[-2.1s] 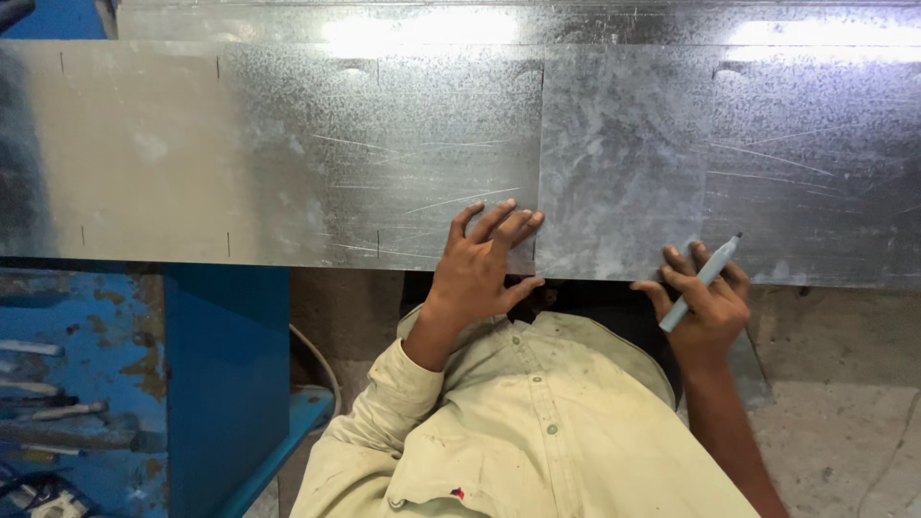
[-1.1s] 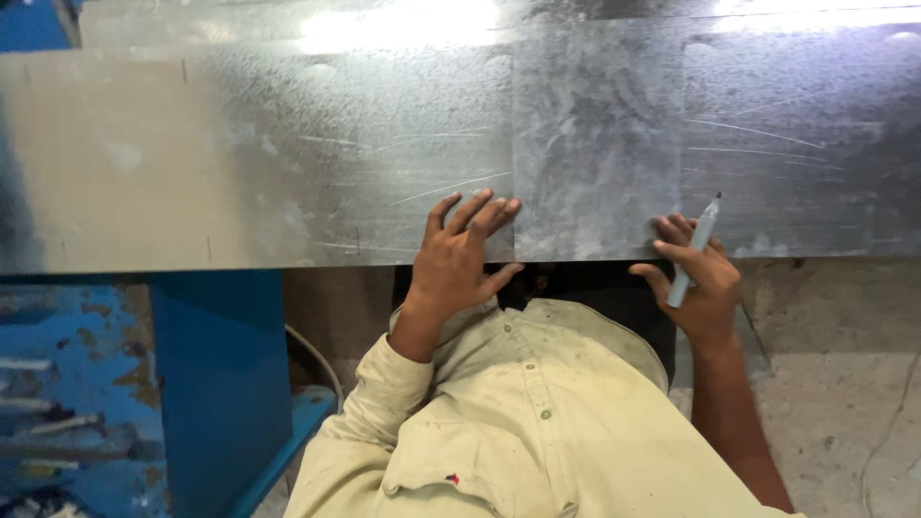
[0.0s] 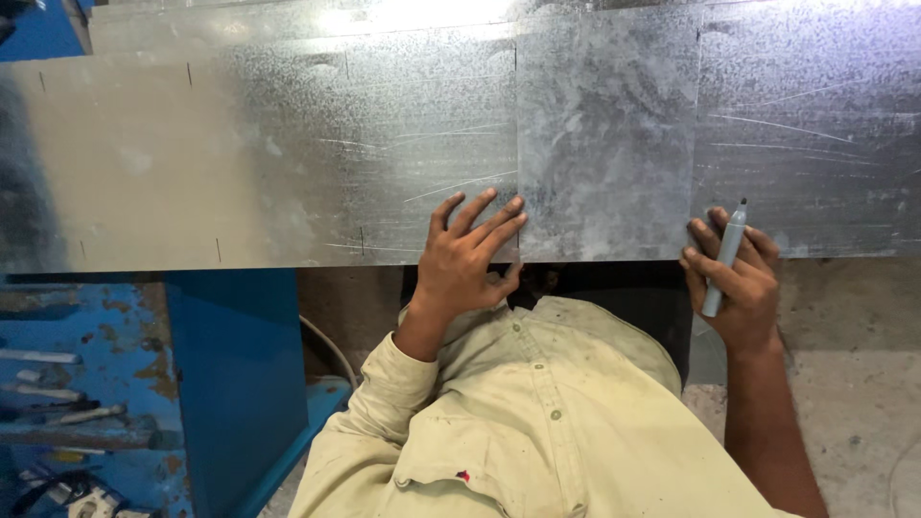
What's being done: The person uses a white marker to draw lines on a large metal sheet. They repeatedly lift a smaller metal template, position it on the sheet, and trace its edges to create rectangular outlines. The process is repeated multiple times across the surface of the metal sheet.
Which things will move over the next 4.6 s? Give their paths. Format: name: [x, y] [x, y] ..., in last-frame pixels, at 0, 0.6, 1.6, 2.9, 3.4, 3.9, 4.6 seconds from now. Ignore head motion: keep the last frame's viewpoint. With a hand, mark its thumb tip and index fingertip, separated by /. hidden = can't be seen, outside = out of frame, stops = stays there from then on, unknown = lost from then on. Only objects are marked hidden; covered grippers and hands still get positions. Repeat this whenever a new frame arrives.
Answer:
white marker pen: [725, 259] [736, 255] [761, 102] [757, 93] [743, 119] [755, 95] [744, 108]
small rectangular metal template: [606, 137] [606, 135] [614, 169] [610, 156] stops
left hand: [518, 258]/[524, 217] [513, 261]/[522, 205] [627, 238]/[658, 130] [610, 205]/[644, 122] stops
right hand: [684, 253]/[686, 256] [709, 253]/[710, 246] [743, 80]/[749, 91] [744, 65]/[748, 82] [733, 89]/[743, 97] [733, 81]/[744, 68] [728, 95]/[734, 80]

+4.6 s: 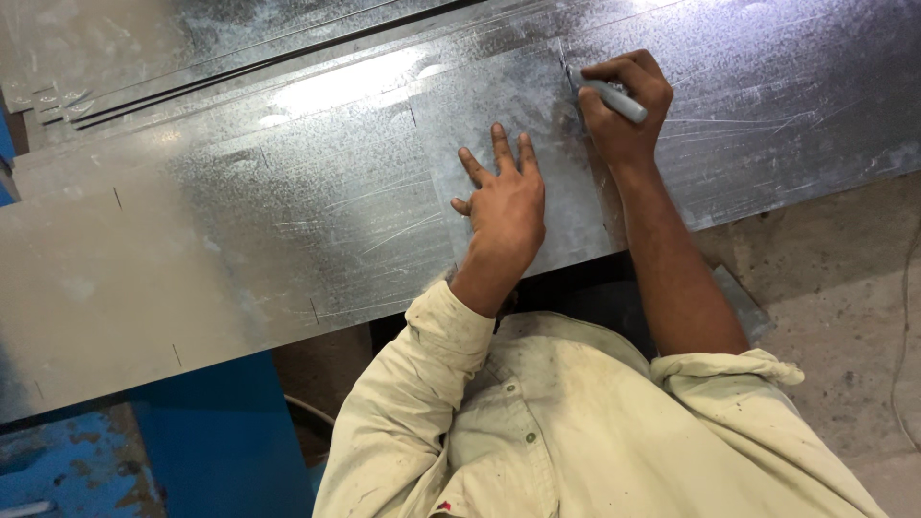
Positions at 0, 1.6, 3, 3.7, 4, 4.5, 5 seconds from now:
white marker pen: [609, 95] [674, 249] [664, 256] [593, 259] [588, 277] [562, 303] [549, 274]
small rectangular metal template: [514, 165] [516, 154] [309, 257] [309, 257] [309, 257] [309, 257] [383, 225]
long galvanized metal sheet: [403, 201] [403, 201] [273, 212] [216, 261] [218, 266] [425, 222] [341, 248]
left hand: [520, 218]/[523, 136] [540, 221]/[522, 127] [259, 317]/[276, 306] [175, 358]/[190, 345] [167, 364]/[185, 354] [186, 380]/[161, 397] [410, 260]/[344, 248]
right hand: [591, 86]/[589, 73] [652, 218]/[651, 231] [606, 219]/[607, 202] [579, 252]/[582, 242] [571, 263]/[570, 256] [540, 300]/[543, 284] [514, 308]/[515, 252]

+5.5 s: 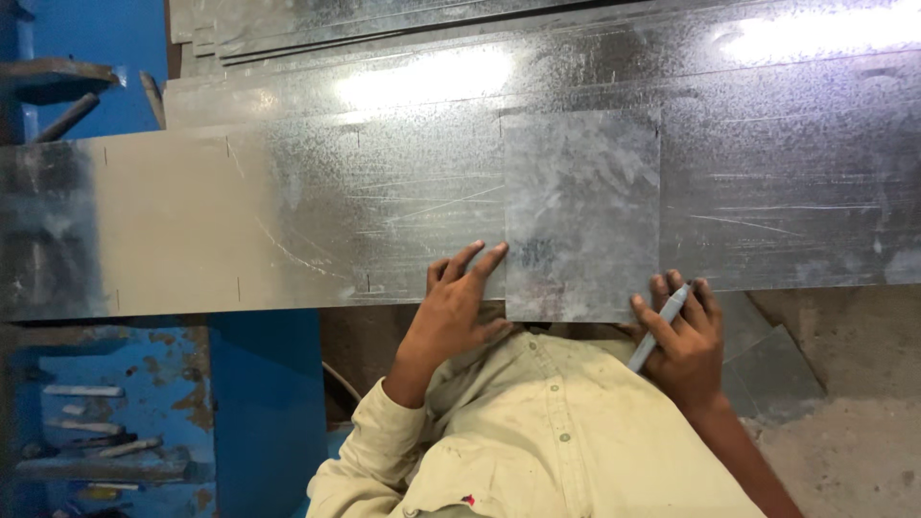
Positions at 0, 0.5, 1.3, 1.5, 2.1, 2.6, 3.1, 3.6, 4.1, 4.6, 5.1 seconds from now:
white marker pen: [661, 327] [669, 309] [677, 310] [676, 307] [684, 310] [681, 318] [680, 320] [672, 319] [668, 318] [668, 313] [686, 317]
small rectangular metal template: [581, 216] [585, 201] [590, 199] [588, 197] [592, 199] [591, 206] stops
left hand: [507, 327]/[500, 249] [518, 312]/[498, 237] [526, 310]/[502, 233] [524, 311]/[506, 234] [528, 314]/[507, 235] [524, 319]/[508, 244] [523, 323]/[506, 248] [517, 323]/[504, 248] [514, 320]/[500, 245] [512, 313]/[499, 241] [507, 311]/[493, 238]
right hand: [629, 321]/[636, 296] [634, 306]/[645, 283] [639, 305]/[652, 283] [639, 303]/[652, 282] [641, 306]/[657, 283] [639, 312]/[655, 290] [637, 315]/[652, 292] [632, 317]/[647, 292] [632, 313]/[645, 291] [632, 309]/[646, 288] [653, 307]/[659, 292]

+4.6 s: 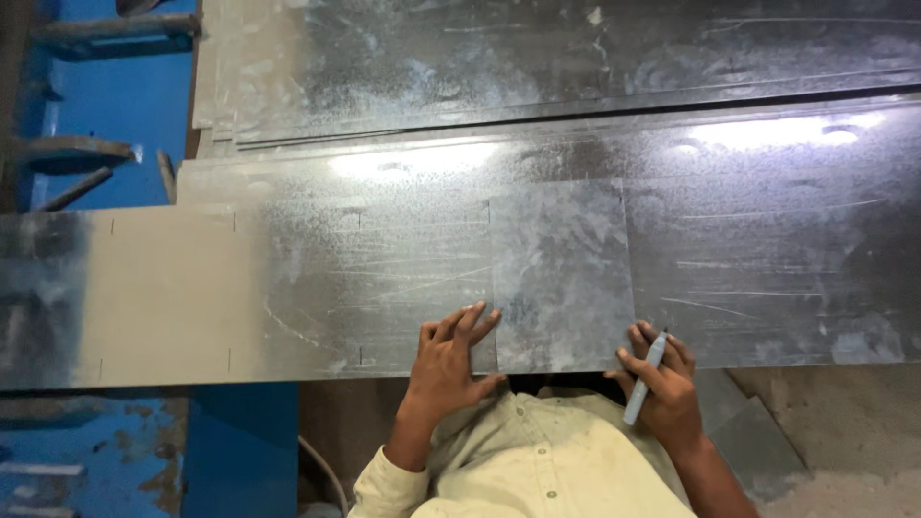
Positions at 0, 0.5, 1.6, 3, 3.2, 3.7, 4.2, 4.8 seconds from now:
white marker pen: [645, 377] [661, 381] [694, 264] [667, 221] [689, 246] [690, 399] [683, 405] [682, 306]
small rectangular metal template: [561, 276] [572, 279] [659, 278] [613, 295] [622, 292] [675, 274] [667, 277] [652, 275]
left hand: [500, 378]/[487, 309] [495, 376]/[482, 306] [569, 363]/[589, 278] [588, 361]/[611, 277] [593, 363]/[617, 280] [594, 369]/[616, 285] stops
right hand: [612, 374]/[623, 354] [631, 371]/[635, 357] [678, 249]/[679, 246] [653, 209]/[664, 220] [670, 235]/[671, 235] [664, 367]/[674, 370] [656, 375]/[666, 380] [665, 284]/[661, 279]

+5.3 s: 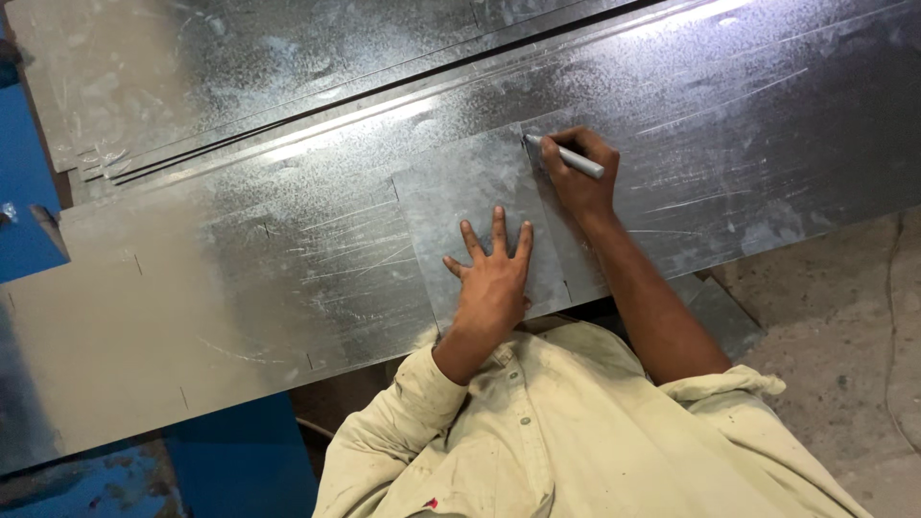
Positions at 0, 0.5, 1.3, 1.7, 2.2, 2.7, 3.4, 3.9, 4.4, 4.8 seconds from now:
white marker pen: [564, 155] [642, 160] [752, 227] [643, 238] [555, 226] [396, 149] [384, 128] [386, 141] [409, 186] [461, 299]
small rectangular metal template: [481, 227] [431, 249] [200, 350] [200, 350] [200, 350] [218, 319] [224, 310] [227, 310] [221, 313] [218, 314]
long galvanized metal sheet: [391, 262] [391, 262] [327, 280] [370, 266] [354, 264] stops
left hand: [524, 306]/[526, 224] [497, 322]/[499, 266] [342, 365]/[354, 359] [244, 392]/[255, 386] [277, 333]/[251, 325] [388, 305]/[352, 237] [390, 304]/[356, 237] [392, 304]/[358, 238] [390, 301]/[354, 234] [390, 301]/[352, 233]
right hand: [546, 141]/[551, 142] [606, 126]/[607, 115] [685, 162]/[688, 145] [623, 225]/[630, 208] [520, 225]/[520, 211] [369, 152]/[390, 152] [363, 143]/[387, 148] [360, 148]/[378, 147] [380, 180]/[390, 180] [432, 290]/[438, 285]

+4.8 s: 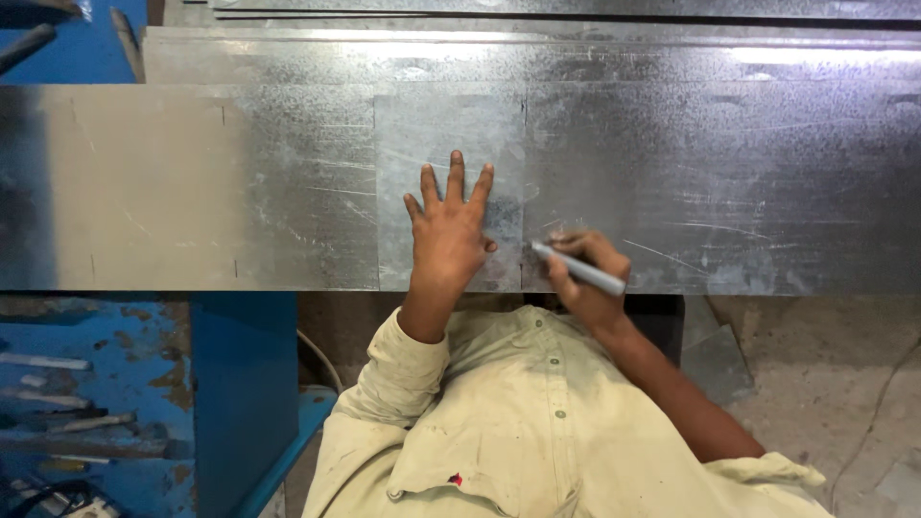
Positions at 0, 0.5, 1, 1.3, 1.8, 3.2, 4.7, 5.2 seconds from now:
white marker pen: [578, 269] [556, 303] [607, 292] [637, 273] [655, 322] [670, 300] [679, 304] [678, 305]
small rectangular metal template: [449, 193] [463, 199] [483, 212] [485, 207] [634, 230] [602, 195] [601, 191] [636, 182]
left hand: [493, 246]/[488, 164] [492, 243]/[488, 164] [462, 198]/[402, 151] [468, 195]/[402, 168] [517, 312]/[501, 248] [517, 302]/[504, 242] [514, 297]/[500, 237] [514, 293]/[506, 236]
right hand: [552, 251]/[558, 247] [536, 290]/[545, 280] [582, 271]/[592, 254] [603, 268]/[616, 236] [637, 322]/[624, 296] [631, 300]/[646, 282] [649, 297]/[654, 288] [652, 297]/[658, 286]

